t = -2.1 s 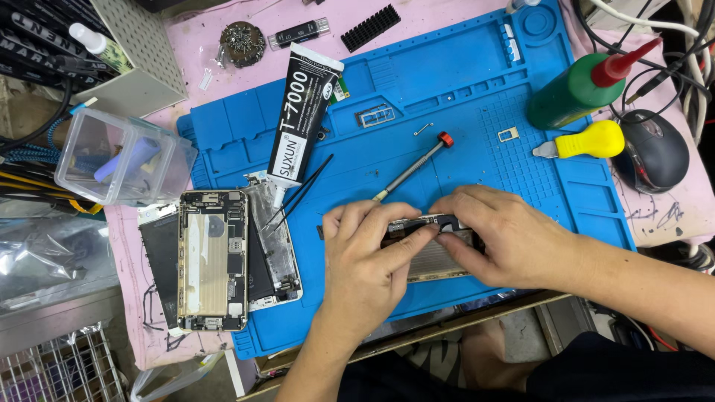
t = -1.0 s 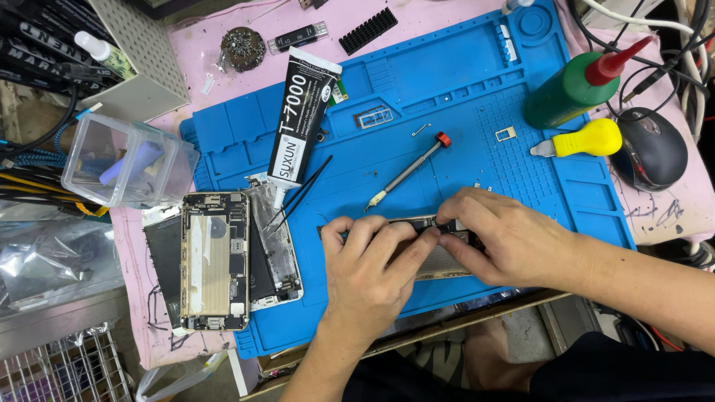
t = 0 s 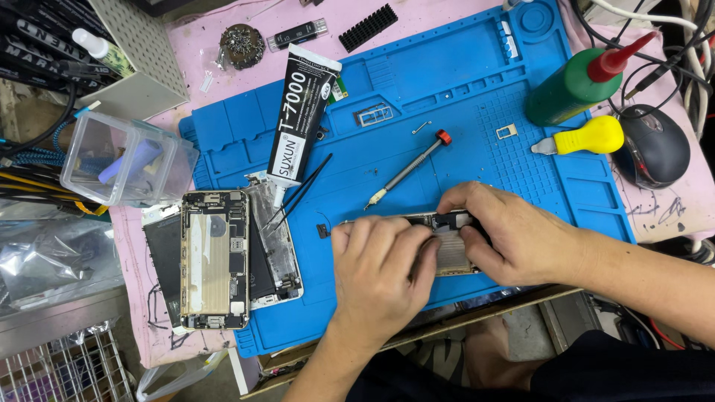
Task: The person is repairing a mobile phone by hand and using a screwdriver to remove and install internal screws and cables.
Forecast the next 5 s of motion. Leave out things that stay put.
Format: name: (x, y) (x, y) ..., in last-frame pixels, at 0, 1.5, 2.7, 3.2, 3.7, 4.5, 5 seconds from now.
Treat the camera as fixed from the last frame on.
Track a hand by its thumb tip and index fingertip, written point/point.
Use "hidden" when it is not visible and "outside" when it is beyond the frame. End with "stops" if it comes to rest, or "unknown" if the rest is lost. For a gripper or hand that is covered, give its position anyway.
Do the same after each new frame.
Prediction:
left hand: (433, 240)/(425, 231) (438, 237)/(430, 217) (438, 229)/(430, 213) (434, 234)/(431, 222) (434, 235)/(425, 215) (436, 231)/(426, 219) (430, 231)/(432, 215)
right hand: (470, 232)/(449, 207) (458, 233)/(447, 214) (459, 230)/(451, 212) (461, 241)/(457, 223) (459, 243)/(458, 224) (461, 219)/(449, 214) (459, 219)/(453, 194)

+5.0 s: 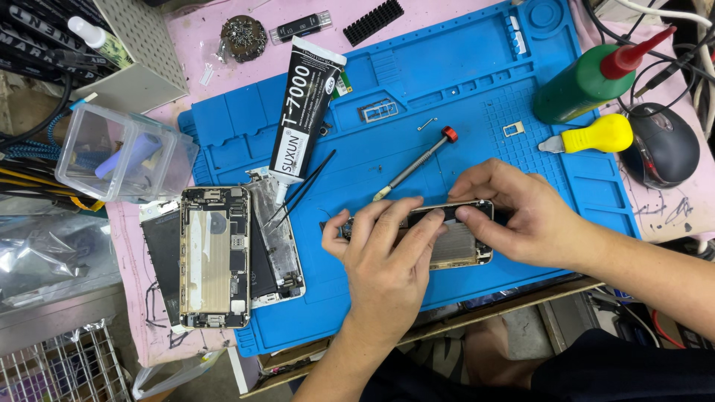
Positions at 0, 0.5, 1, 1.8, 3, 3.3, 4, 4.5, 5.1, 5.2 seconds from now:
black tweezers: (304, 186) (304, 186) (304, 186) (304, 186) (304, 186) (304, 186) (304, 186) (304, 187) (308, 189) (322, 190)
left hand: (437, 230)/(439, 213) (439, 230)/(439, 220) (446, 227)/(437, 216) (433, 231)/(434, 222) (449, 231)/(437, 221) (444, 227)/(434, 219) (425, 231)/(417, 203) (283, 210)/(291, 198) (302, 210)/(287, 204) (322, 218)/(307, 204)

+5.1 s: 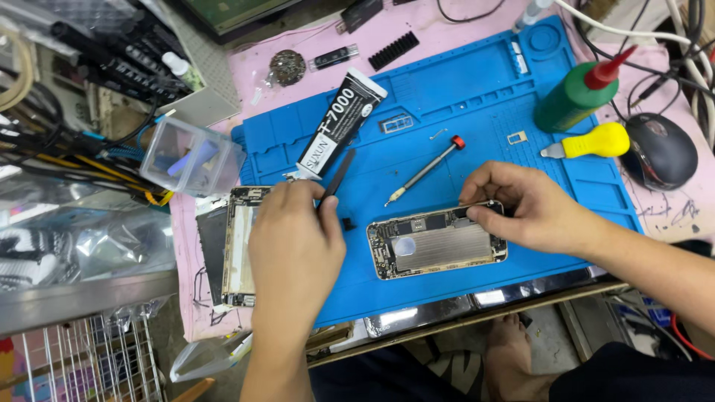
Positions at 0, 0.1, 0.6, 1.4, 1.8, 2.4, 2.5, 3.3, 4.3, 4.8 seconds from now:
opened phone housing with logic board: (437, 240) (437, 238) (441, 240) (441, 241) (442, 240) (441, 238) (440, 237) (443, 232) (399, 225) (375, 262)
black tweezers: (335, 184) (346, 184) (407, 210) (416, 210) (417, 211) (415, 222) (416, 222) (400, 239) (369, 277) (356, 293)
left hand: (329, 199)/(318, 193) (345, 204)/(334, 192) (428, 213)/(418, 198) (430, 213)/(421, 205) (429, 210)/(416, 210) (435, 215)/(422, 207) (435, 215)/(421, 208) (434, 226)/(412, 214) (433, 273)/(408, 238) (416, 260)/(407, 242)
right hand: (474, 216)/(467, 199) (477, 215)/(469, 199) (473, 223)/(465, 207) (471, 225)/(462, 209) (470, 223)/(461, 208) (473, 221)/(458, 207) (472, 220)/(458, 206) (467, 229)/(453, 196) (448, 227)/(455, 186) (435, 260)/(427, 222)

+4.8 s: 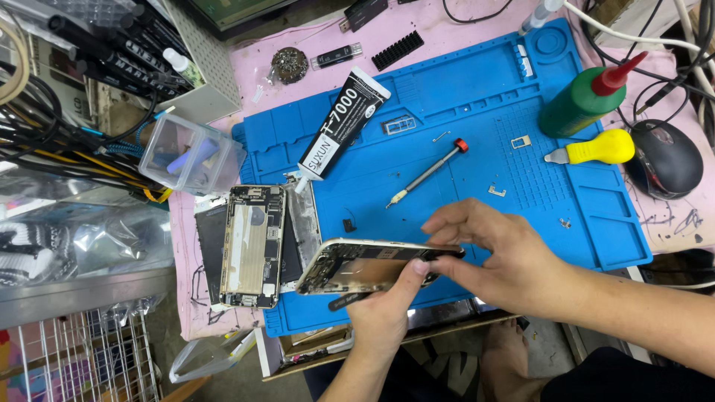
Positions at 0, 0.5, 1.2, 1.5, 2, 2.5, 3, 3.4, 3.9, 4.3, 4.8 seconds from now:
opened phone housing with logic board: (378, 267) (293, 279) (333, 253) (332, 254) (333, 254) (333, 257) (333, 252) (333, 257) stops
black tweezers: (357, 297) (265, 328) (314, 298) (313, 298) (315, 300) (316, 303) (312, 298) (314, 303) stops
red-capped screwdriver: (428, 173) (414, 182) (463, 184) (460, 185) (461, 187) (465, 186) (457, 227) (448, 232) stops
left hand: (418, 265)/(409, 247) (343, 274)/(309, 258) (376, 256)/(349, 240) (375, 256)/(347, 240) (376, 256)/(351, 242) (376, 256)/(350, 242) (374, 256)/(353, 241) (378, 258)/(363, 248) stops
right hand: (438, 265)/(430, 227) (440, 189)/(413, 167) (496, 200)/(453, 182) (496, 201)/(451, 184) (497, 202)/(452, 185) (496, 200)/(454, 188) (478, 239)/(430, 231) (469, 243)/(418, 236) (470, 245)/(416, 236) (468, 243)/(418, 234) (459, 245)/(417, 232)

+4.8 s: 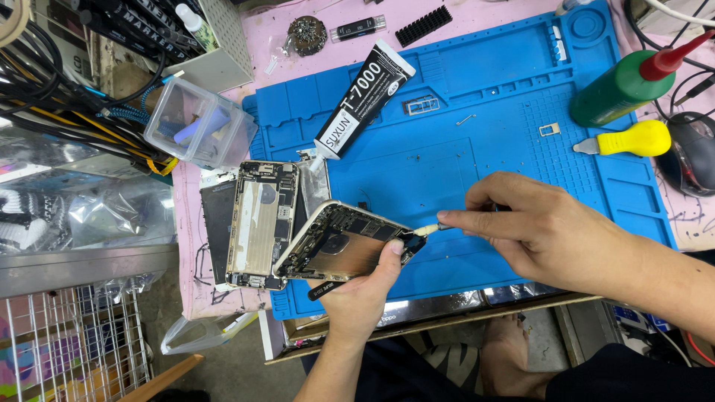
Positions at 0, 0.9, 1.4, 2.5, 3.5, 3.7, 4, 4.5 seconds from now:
opened phone housing with logic board: (349, 242) (345, 232) (354, 200) stops
black tweezers: (328, 287) (322, 278) (330, 247) stops
red-capped screwdriver: (470, 217) (469, 227) (483, 210) (504, 192) (525, 217) (515, 213) (512, 195) (520, 225)
left hand: (395, 245)/(380, 233) (389, 237)/(372, 221) (403, 209)/(391, 201) (404, 212)/(386, 195) stops
right hand: (483, 234)/(440, 219) (481, 241)/(453, 221) (503, 225)/(481, 204) (515, 210)/(474, 179) (527, 227)/(472, 195) (513, 231)/(498, 198) (528, 210)/(502, 192) (528, 238)/(531, 229)

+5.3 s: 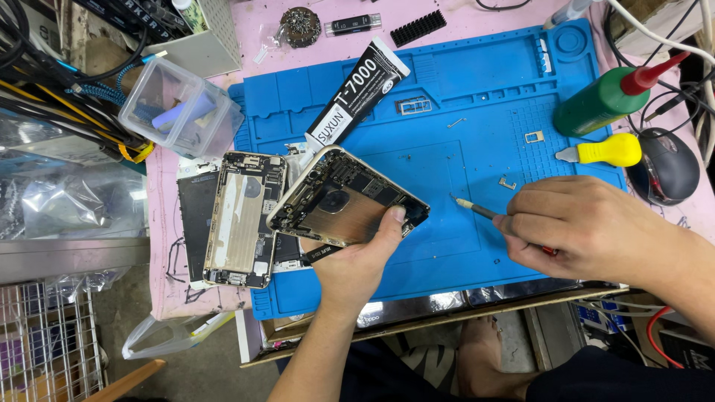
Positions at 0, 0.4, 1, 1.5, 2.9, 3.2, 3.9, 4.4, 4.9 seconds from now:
opened phone housing with logic board: (347, 199) (348, 199) (349, 196) (348, 196) (361, 200) (362, 200) (357, 190) stops
black tweezers: (322, 252) (322, 252) (326, 247) (325, 247) (339, 248) (340, 249) (329, 235) (332, 235) (334, 236)
red-capped screwdriver: (503, 223) (503, 221) (501, 213) (502, 214) (499, 234) (499, 233) (494, 234) (490, 237) (488, 236)
left hand: (401, 214)/(380, 195) (399, 213)/(380, 194) (400, 211)/(380, 190) (399, 211)/(377, 191) (410, 216)/(398, 194) (411, 217)/(397, 195) (404, 210)/(399, 200) stops
right hand: (508, 237)/(513, 231) (507, 235)/(507, 227) (508, 227)/(512, 225) (509, 229)/(510, 223) (497, 246)/(509, 232) (494, 242)/(510, 231) (493, 252)/(507, 243) (490, 253)/(505, 244) (487, 249)/(502, 243)

